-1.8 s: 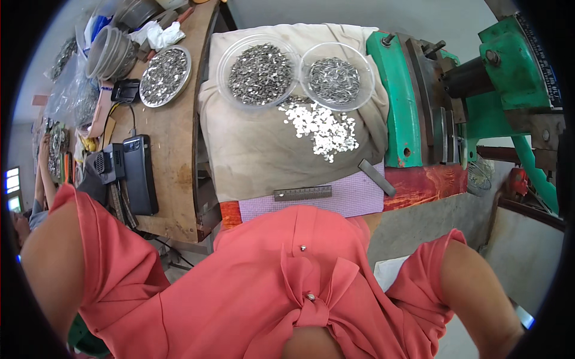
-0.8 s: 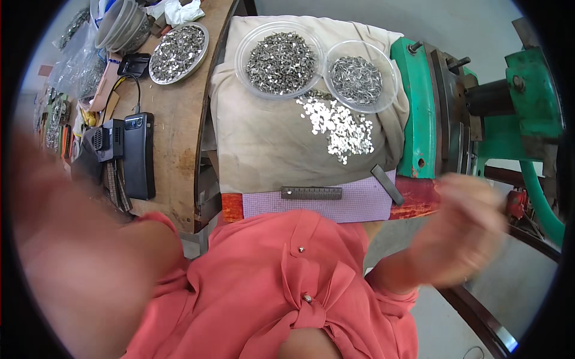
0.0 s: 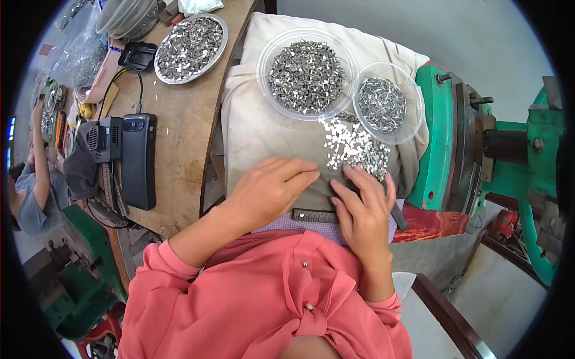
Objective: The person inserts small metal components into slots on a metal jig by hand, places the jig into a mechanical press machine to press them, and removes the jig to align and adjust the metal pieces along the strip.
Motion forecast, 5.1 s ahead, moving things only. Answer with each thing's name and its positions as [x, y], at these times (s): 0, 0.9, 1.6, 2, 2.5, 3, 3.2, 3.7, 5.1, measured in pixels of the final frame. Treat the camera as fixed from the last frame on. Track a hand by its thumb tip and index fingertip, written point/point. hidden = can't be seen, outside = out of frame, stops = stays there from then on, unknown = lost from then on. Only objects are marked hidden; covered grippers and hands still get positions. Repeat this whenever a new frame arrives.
left hand: [299, 187]/[317, 169] [304, 179]/[304, 171] [313, 172]/[311, 163] [306, 173]/[305, 166] [290, 223]/[289, 217] [294, 222]/[293, 214] [298, 220]/[296, 212] [298, 223]/[297, 215] [304, 225]/[303, 213]
right hand: [336, 201]/[337, 183] [342, 177]/[344, 169] [334, 173]/[336, 168] [335, 176]/[335, 172] [331, 216]/[337, 213] [338, 194]/[342, 188] [337, 173]/[341, 166] [331, 206]/[334, 201] [336, 175]/[340, 170]

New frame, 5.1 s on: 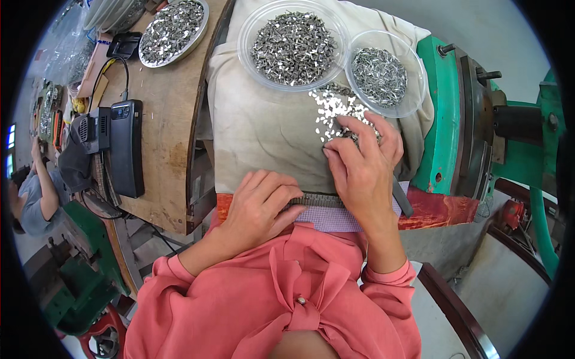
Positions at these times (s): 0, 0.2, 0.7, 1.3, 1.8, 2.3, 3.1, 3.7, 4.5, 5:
slotted metal jig: [314, 199] [314, 199] [314, 199] [314, 199] [314, 199] [314, 199] [314, 199] [320, 199] [320, 186] [325, 185]
left hand: [298, 210]/[295, 196] [300, 210]/[296, 196] [302, 211]/[303, 194] [307, 216]/[307, 198] [309, 212]/[309, 201] [307, 202]/[304, 194] [318, 148]/[313, 143] [308, 209]/[306, 201] [305, 198]/[305, 182] [311, 194]/[314, 189]
right hand: [331, 155]/[335, 149] [330, 165]/[333, 160] [326, 187]/[329, 184] [342, 169]/[346, 162] [341, 196]/[346, 192] [339, 161]/[345, 154] [329, 206]/[332, 202] [331, 212]/[336, 201] [335, 199]/[339, 187] [339, 194]/[340, 189]

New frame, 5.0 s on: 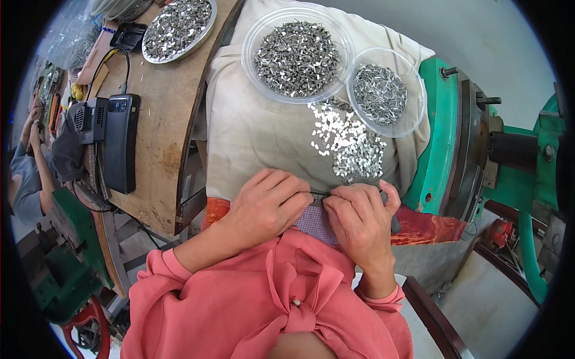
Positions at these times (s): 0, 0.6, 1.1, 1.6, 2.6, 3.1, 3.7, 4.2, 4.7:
left hand: [302, 205]/[305, 200] [301, 178]/[305, 166] [306, 167]/[305, 159] [308, 162]/[308, 157] [304, 197]/[307, 183] [312, 153]/[310, 146] [312, 172]/[307, 167] [331, 206]/[331, 201] [314, 209]/[322, 200]
right hand: [329, 206]/[331, 202] [335, 178]/[335, 169] [341, 179]/[342, 172] [328, 174]/[329, 169] [338, 180]/[340, 174] [335, 175]/[338, 171] [340, 209]/[341, 205] [351, 208]/[354, 202] [340, 209]/[342, 205]

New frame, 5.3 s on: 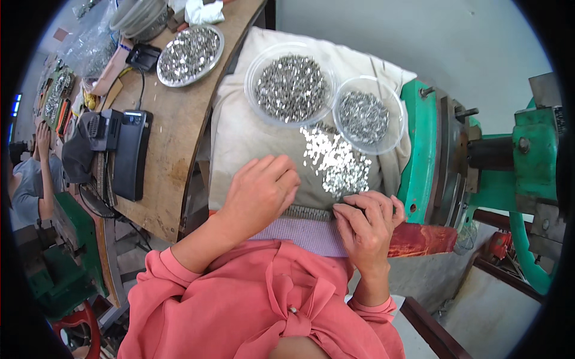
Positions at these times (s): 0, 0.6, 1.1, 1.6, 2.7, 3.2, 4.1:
pinch of thin metal pins: hidden hidden hidden hidden [350, 125] [369, 119] [386, 117]
left hand: [291, 191]/[291, 186] [289, 185]/[290, 180] [279, 199]/[278, 194] [305, 218]/[305, 213] [292, 219]/[299, 212] [328, 159]/[334, 143] [380, 114]/[376, 108]
right hand: [339, 214]/[339, 210] [374, 150]/[378, 146] [370, 134]/[369, 131] [357, 131]/[359, 127] [359, 130]/[357, 126] [369, 121]/[368, 119] [391, 109]/[381, 108]

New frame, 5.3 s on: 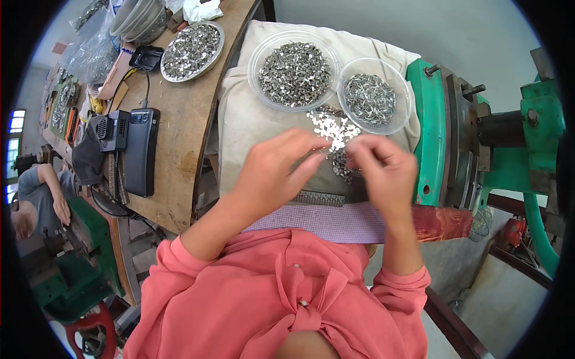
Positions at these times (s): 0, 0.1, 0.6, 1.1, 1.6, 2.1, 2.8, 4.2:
slotted metal jig: [315, 197] [315, 197] [315, 197] [315, 197] [315, 197] [315, 197] [315, 197] [264, 190]
pinch of thin metal pins: [348, 149] [312, 166] [305, 174] [307, 170] [331, 166] [339, 170] [333, 169] [284, 186]
left hand: [319, 152]/[327, 136] [282, 180]/[288, 170] [281, 202]/[285, 195] [283, 209]/[296, 193] [284, 208]/[294, 194] [288, 205]/[293, 198] [282, 206]/[288, 189] [283, 205]/[276, 192]
right hand: [357, 141]/[356, 138] [320, 168]/[324, 163] [310, 178]/[314, 174] [313, 174]/[318, 169] [334, 170]/[340, 167] [341, 174]/[347, 170] [332, 176]/[338, 172] [288, 190]/[291, 183]

